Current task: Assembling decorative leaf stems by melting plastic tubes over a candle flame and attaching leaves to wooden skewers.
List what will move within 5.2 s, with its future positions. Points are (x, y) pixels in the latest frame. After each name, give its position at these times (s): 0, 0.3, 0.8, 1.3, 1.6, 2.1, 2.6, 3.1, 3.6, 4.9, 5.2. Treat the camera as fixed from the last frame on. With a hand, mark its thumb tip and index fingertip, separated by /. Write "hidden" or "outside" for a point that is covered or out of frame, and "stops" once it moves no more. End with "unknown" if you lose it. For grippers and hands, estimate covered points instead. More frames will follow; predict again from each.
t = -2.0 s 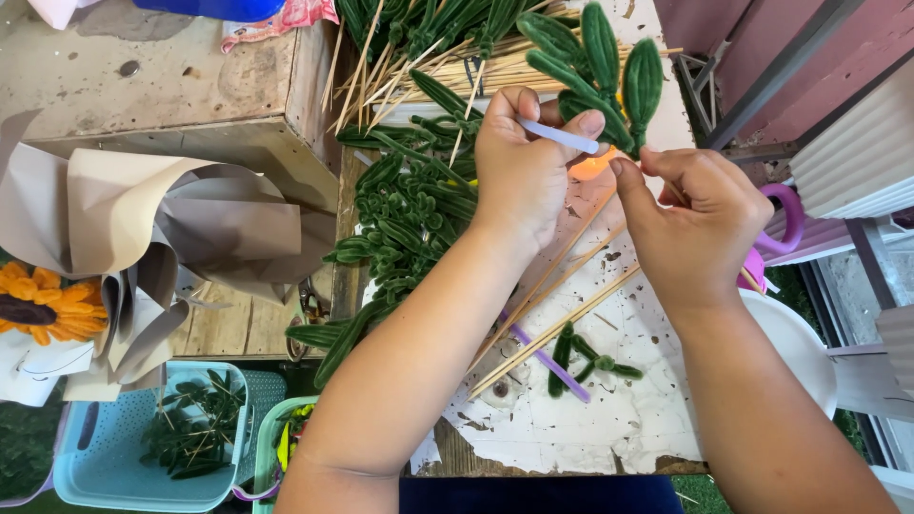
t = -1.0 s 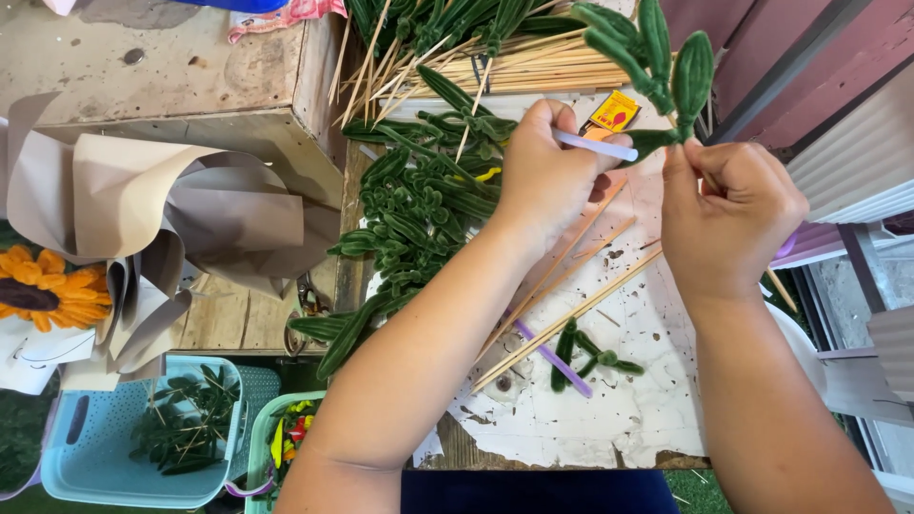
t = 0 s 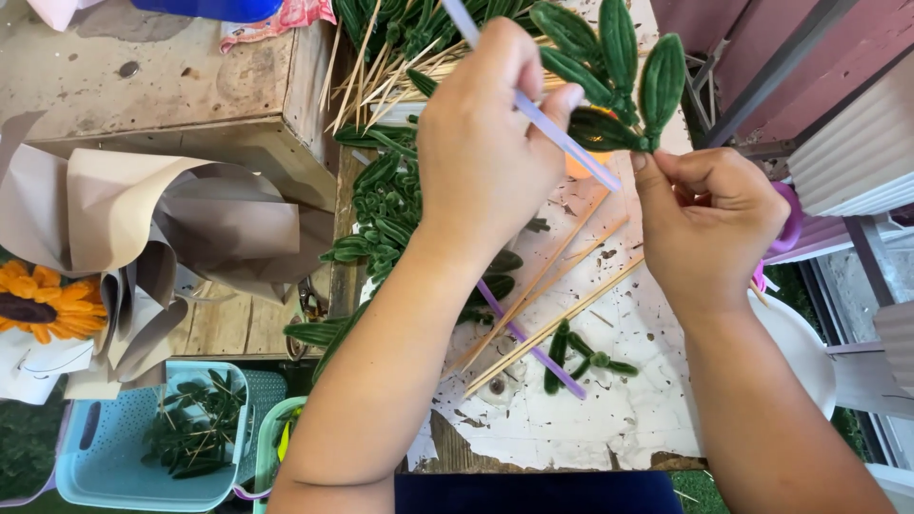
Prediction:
translucent glue stick: (526, 103) (509, 103) (451, 91) (490, 113) (440, 100) (519, 124) (514, 129) (553, 146) (575, 154) (443, 147) (400, 169)
skewer stem with several green leaves: (628, 117) (606, 132) (582, 145) (589, 146) (591, 142) (610, 131) (600, 137) (635, 126) (628, 128) (626, 130) (621, 122)
left hand: (567, 98)/(525, 97) (531, 86)/(495, 81) (511, 111)/(452, 87) (532, 129)/(489, 104) (485, 92)/(430, 78) (579, 152)/(512, 109) (548, 142)/(514, 116) (609, 165)/(553, 145) (626, 165)/(576, 156) (445, 35)/(426, 123) (398, 22)/(366, 113)
right hand: (643, 154)/(655, 168) (624, 162)/(641, 194) (609, 171)/(627, 204) (607, 178)/(622, 184) (607, 178)/(625, 179) (618, 170)/(637, 171) (609, 182)/(628, 165) (639, 164)/(658, 157) (631, 168)/(650, 156) (649, 164)/(654, 156) (635, 153)/(650, 163)

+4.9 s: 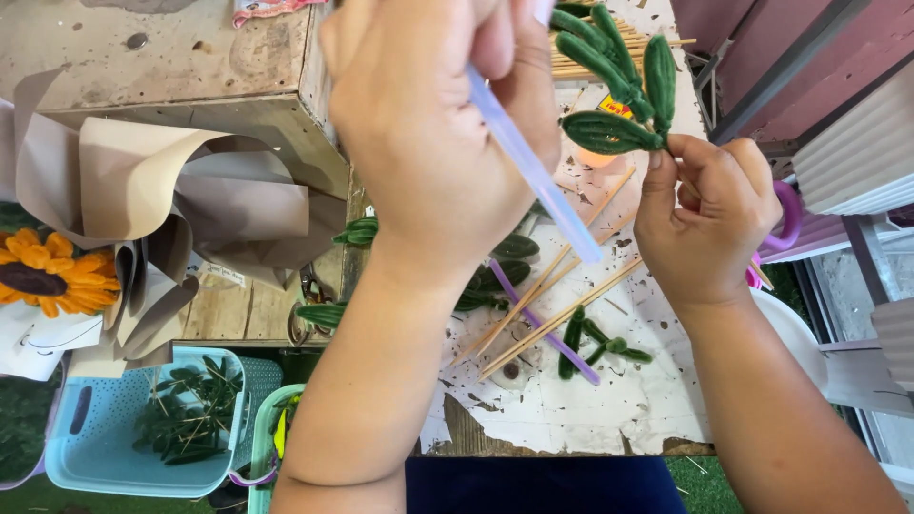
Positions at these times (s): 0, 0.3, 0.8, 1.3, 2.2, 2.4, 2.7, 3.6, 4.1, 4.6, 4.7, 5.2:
translucent glue stick: (493, 114) (449, 136) (530, 81) (577, 114) (604, 155) (613, 166) (623, 173) (690, 206) (689, 234) (383, 42) (380, 37) (458, 206)
skewer stem with several green leaves: (646, 117) (640, 110) (679, 102) (652, 108) (699, 101) (690, 97) (693, 103) (739, 75) (903, 60) outside outside outside
left hand: outside/(477, 88) outside/(420, 74) (621, 79)/(531, 61) (644, 112)/(578, 97) (669, 143)/(606, 133) (683, 146)/(611, 143) (684, 149)/(622, 154) (759, 204)/(685, 178) (649, 229)/(684, 195) (371, 64)/(379, 32) (383, 53)/(381, 35) (479, 203)/(476, 201)
right hand: (668, 152)/(673, 144) (652, 142)/(667, 152) (674, 139)/(684, 138) (657, 188)/(667, 145) (692, 145)/(711, 135) (687, 153)/(699, 134) (673, 159)/(690, 141) (717, 160)/(763, 133) (831, 115)/(865, 101) (697, 134)/(677, 130) (676, 140)/(663, 140) (681, 141)/(671, 142)

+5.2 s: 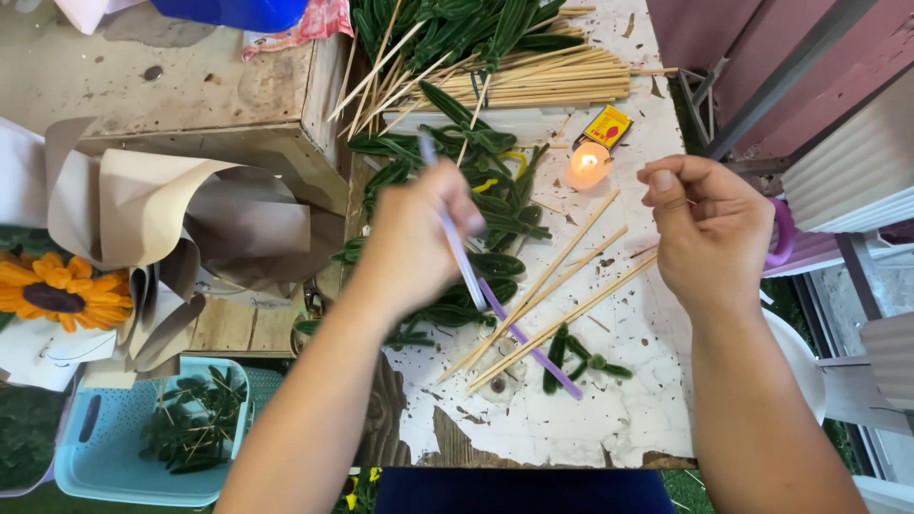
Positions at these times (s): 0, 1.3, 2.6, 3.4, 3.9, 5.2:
translucent glue stick: (451, 228) (506, 299) (376, 241) (438, 126) (520, 162) (534, 160)
wooden skewer: (543, 280) (618, 182) (699, 190) (687, 153) (674, 146) (649, 141)
left hand: (472, 225)/(468, 225) (543, 288)/(511, 300) (396, 264)/(382, 244) (486, 84)/(505, 74) (567, 157)/(557, 153) (565, 163)/(568, 157)
right hand: (656, 170)/(648, 171) (623, 213)/(577, 204) (710, 146)/(683, 131) (684, 162)/(688, 151) (678, 161)/(680, 148) (657, 170)/(651, 140)

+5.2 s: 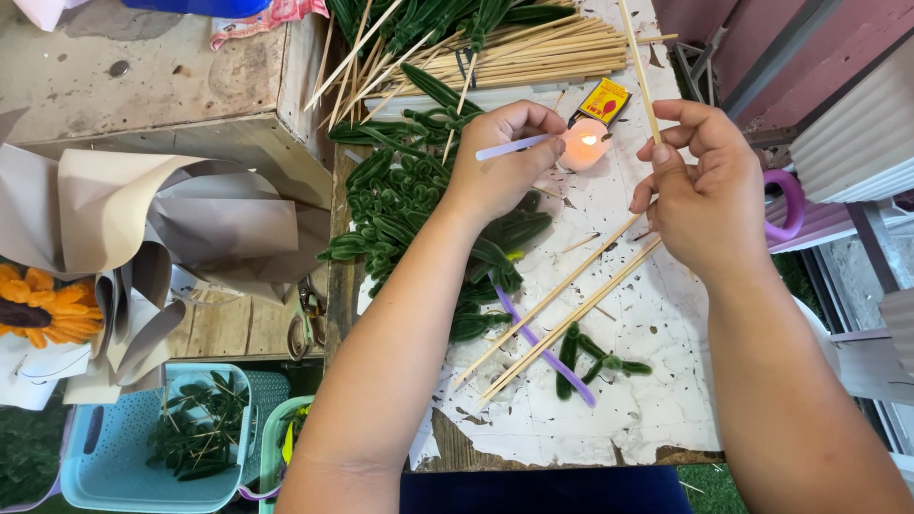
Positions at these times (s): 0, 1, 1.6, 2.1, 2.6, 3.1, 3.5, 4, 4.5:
translucent glue stick: (526, 143) (524, 143) (522, 142) (523, 142) (523, 142) (523, 142) (523, 142) (523, 141) (484, 118)
left hand: (559, 144)/(563, 137) (558, 143)/(560, 138) (556, 144)/(559, 138) (557, 142)/(559, 137) (556, 143)/(559, 137) (556, 142)/(559, 137) (556, 143)/(559, 137) (556, 143)/(559, 139) (577, 116)/(535, 116)
right hand: (661, 147)/(654, 114) (657, 147)/(651, 122) (657, 149)/(649, 122) (658, 146)/(652, 122) (659, 148)/(652, 121) (660, 148)/(651, 122) (659, 150)/(650, 123) (660, 151)/(649, 123) (647, 144)/(652, 141)

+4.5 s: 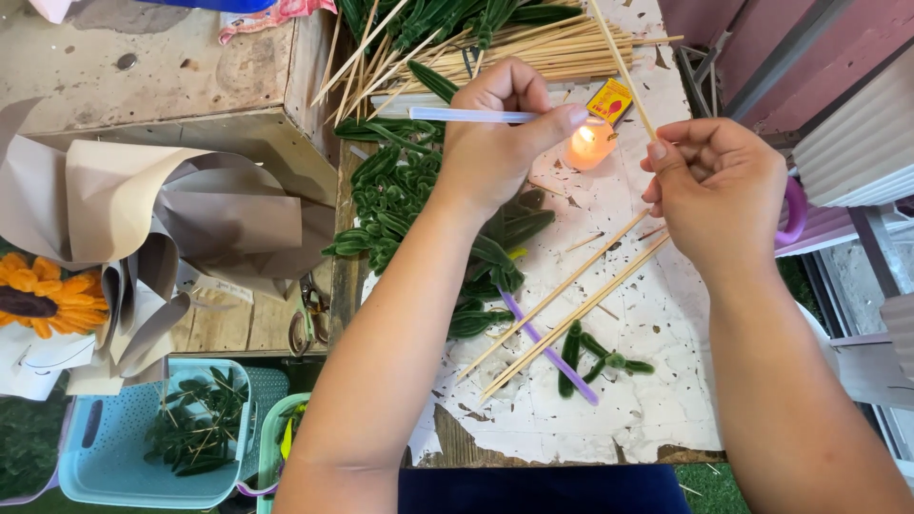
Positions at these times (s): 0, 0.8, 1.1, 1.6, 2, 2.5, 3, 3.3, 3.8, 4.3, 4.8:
translucent glue stick: (493, 116) (537, 136) (551, 153) (548, 156) (551, 161) (582, 205) (525, 155) (378, 94) (412, 258) (492, 213) (518, 213)
wooden skewer: (644, 117) (619, 121) (617, 124) (623, 125) (627, 126) (643, 136) (624, 143) (667, 121) (620, 131) (581, 153) (582, 160)
green pipe-cleaner leaf: hidden hidden hidden hidden hidden hidden hidden (459, 241) (476, 247) (539, 153) (555, 156)
left hand: (586, 115)/(544, 115) (601, 110)/(564, 132) (604, 117)/(576, 143) (583, 137)/(571, 149) (569, 126)/(564, 146) (614, 132)/(592, 163) (556, 142)/(551, 149) (443, 20)/(450, 31) (435, 245)/(434, 244) (465, 180)/(484, 167) (479, 162)/(509, 173)
right hand: (654, 145)/(659, 141) (638, 156)/(638, 152) (637, 158)/(635, 153) (645, 148)/(633, 150) (647, 143)/(637, 152) (653, 153)/(642, 161) (644, 174)/(634, 192) (673, 150)/(657, 160) (634, 156)/(625, 165) (600, 181)/(600, 174) (603, 187)/(602, 168)

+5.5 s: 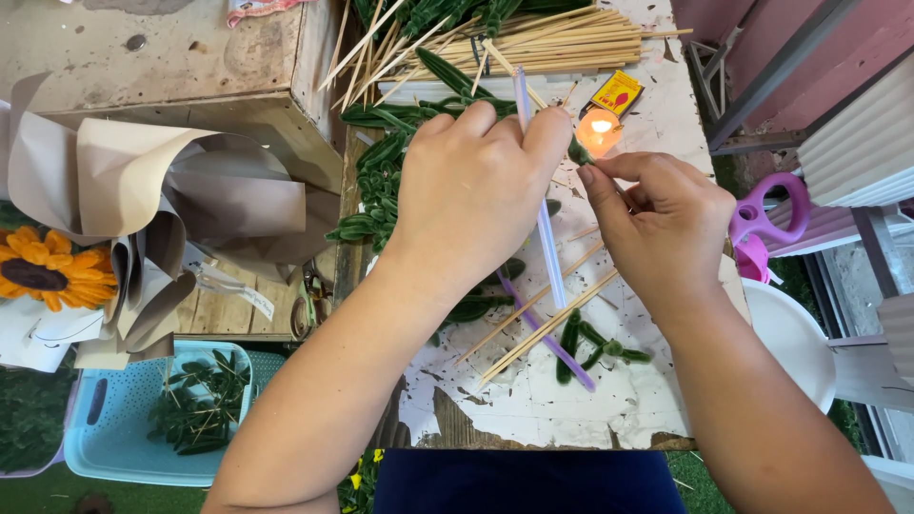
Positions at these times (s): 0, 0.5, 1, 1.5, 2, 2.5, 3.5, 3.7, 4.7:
translucent glue stick: (540, 193) (518, 192) (471, 177) (413, 161) (487, 187) (476, 182) (400, 149) (399, 148) (390, 151)
wooden skewer: (581, 157) (564, 164) (563, 189) (602, 154) (616, 134) (609, 140) (549, 179) (547, 182) (598, 152)
green pipe-cleaner leaf: (571, 146) (533, 154) (506, 166) (563, 130) (655, 53) (593, 73) (523, 121) (520, 120) (587, 80)
green pipe-cleaner leaf: (488, 175) (488, 175) (488, 175) (488, 175) (488, 175) (481, 153) (485, 105) (482, 104) (478, 138)
left hand: (501, 152)/(526, 151) (474, 184)/(495, 146) (463, 152)/(457, 131) (444, 147)/(418, 147) (486, 200)/(473, 173) (506, 167)/(458, 165) (512, 152)/(448, 134) (511, 149)/(447, 132) (497, 161)/(437, 134)
right hand: (589, 169)/(600, 169) (574, 174)/(590, 189) (570, 187)/(610, 223) (613, 163)/(632, 155) (621, 163)/(634, 129) (616, 174)/(628, 136) (570, 225)/(559, 199) (571, 224)/(562, 200) (611, 185)/(608, 162)

